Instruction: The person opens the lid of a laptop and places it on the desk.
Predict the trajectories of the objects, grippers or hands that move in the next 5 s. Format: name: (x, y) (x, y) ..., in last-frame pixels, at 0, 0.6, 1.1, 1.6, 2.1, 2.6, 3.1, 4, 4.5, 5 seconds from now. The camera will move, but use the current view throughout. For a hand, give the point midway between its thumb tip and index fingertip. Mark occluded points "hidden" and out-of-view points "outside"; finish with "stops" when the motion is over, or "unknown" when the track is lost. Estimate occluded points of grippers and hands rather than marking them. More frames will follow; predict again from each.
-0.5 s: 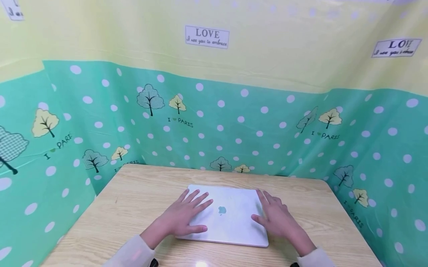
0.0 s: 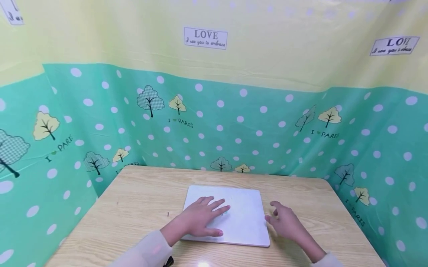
left hand: (224, 222) (241, 233) (247, 238) (246, 240) (243, 240) (238, 241) (238, 241) (235, 237) (233, 230) (231, 225)
right hand: (267, 212) (269, 232) (267, 240) (267, 245) stops

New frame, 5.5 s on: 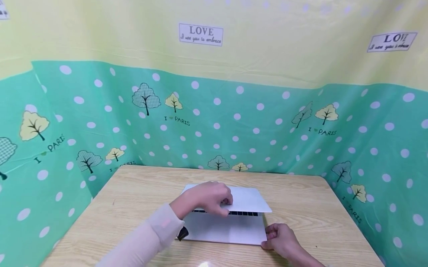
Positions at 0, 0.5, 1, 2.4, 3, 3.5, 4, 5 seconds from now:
silver laptop: (222, 211) (222, 211) (221, 209) (221, 202) (221, 199) (222, 197) (221, 195) (222, 193)
left hand: (220, 210) (225, 201) (226, 187) (225, 167) (226, 159) (225, 153) (226, 149) (225, 145)

